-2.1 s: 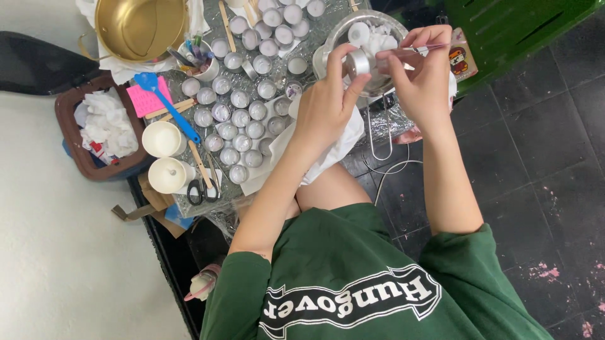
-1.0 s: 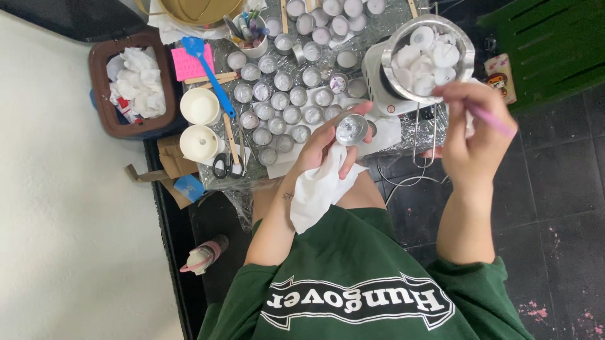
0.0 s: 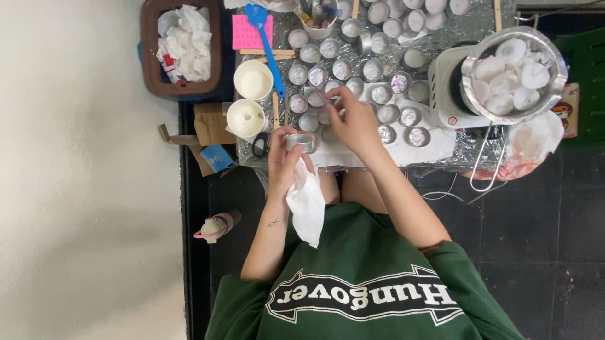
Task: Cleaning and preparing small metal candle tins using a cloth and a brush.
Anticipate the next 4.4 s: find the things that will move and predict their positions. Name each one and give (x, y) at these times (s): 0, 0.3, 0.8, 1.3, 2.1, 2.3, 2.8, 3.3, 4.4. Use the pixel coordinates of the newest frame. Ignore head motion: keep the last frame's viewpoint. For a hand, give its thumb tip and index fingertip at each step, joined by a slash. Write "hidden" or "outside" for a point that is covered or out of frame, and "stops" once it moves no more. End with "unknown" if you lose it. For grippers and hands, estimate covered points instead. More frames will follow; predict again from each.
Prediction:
small metal candle tin: (301, 143) (299, 132) (350, 120) (356, 115) (353, 136) (352, 117) hidden hidden (364, 45)
white wiping cloth: (306, 203) (309, 195) (353, 173) (373, 130) (362, 162) (369, 149) (380, 162) (381, 163) (386, 183)
pink tweezers: (323, 98) (289, 95) stops
small metal candle tin: (365, 43) (365, 43) (365, 43) (365, 43) (365, 43) (365, 43) (365, 43) (374, 45) (388, 136)
left hand: (301, 149)/(295, 134) (305, 144)/(291, 125) (362, 135)/(347, 109) (360, 132)/(355, 99) (358, 144)/(355, 131) (362, 133)/(352, 103) (368, 53)/(355, 43) (374, 60)/(382, 38) (377, 138)/(372, 132)
right hand: (329, 108)/(329, 99) (299, 112)/(303, 99) (362, 158)/(366, 148) (364, 143)/(366, 122) (366, 158)/(370, 137) (378, 152)/(388, 131) (389, 150)/(399, 135) (388, 151)/(398, 135) (391, 145)/(396, 140)

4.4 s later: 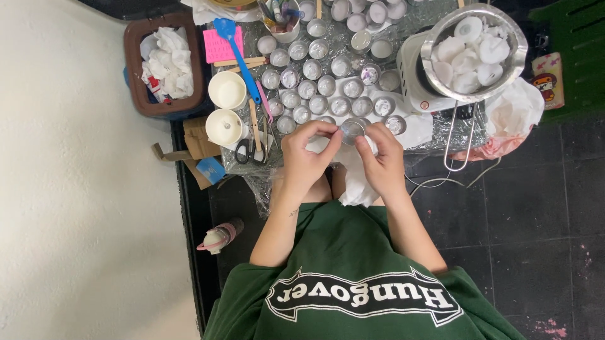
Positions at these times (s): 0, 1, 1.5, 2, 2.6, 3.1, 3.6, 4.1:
white wiping cloth: (356, 177) (352, 182) (355, 179) (362, 146) (355, 154) (344, 165) (341, 167) (347, 164)
small metal candle tin: (353, 130) (338, 45) (338, 41) stops
small metal candle tin: (360, 41) (360, 41) (366, 35) (344, 104) (331, 115) (361, 52) stops
small metal candle tin: (326, 86) (326, 86) (326, 86) (326, 86) (326, 86) (326, 86) (326, 86) (314, 91)
left hand: (339, 134)/(333, 128) (341, 59)/(329, 26) (365, 52)/(363, 20) (328, 99)/(350, 88) (339, 132)/(333, 106) (357, 70)/(350, 34) (338, 101)/(336, 94) (327, 101)/(315, 99)
right hand: (356, 139)/(361, 133) (346, 145)/(341, 146) (345, 146)/(345, 145) (379, 144)/(391, 118) (365, 142)/(368, 126) (348, 152)/(351, 137) (343, 155)/(344, 141) (352, 148)/(353, 135)

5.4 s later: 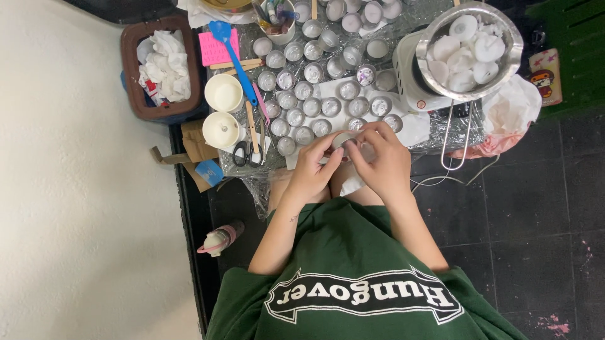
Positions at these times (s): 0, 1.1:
white wiping cloth: (354, 179) (350, 148)
small metal candle tin: (343, 144) (318, 132)
left hand: (342, 150)/(345, 131) (319, 124)/(315, 126)
right hand: (351, 144)/(359, 144) (357, 138)/(368, 119)

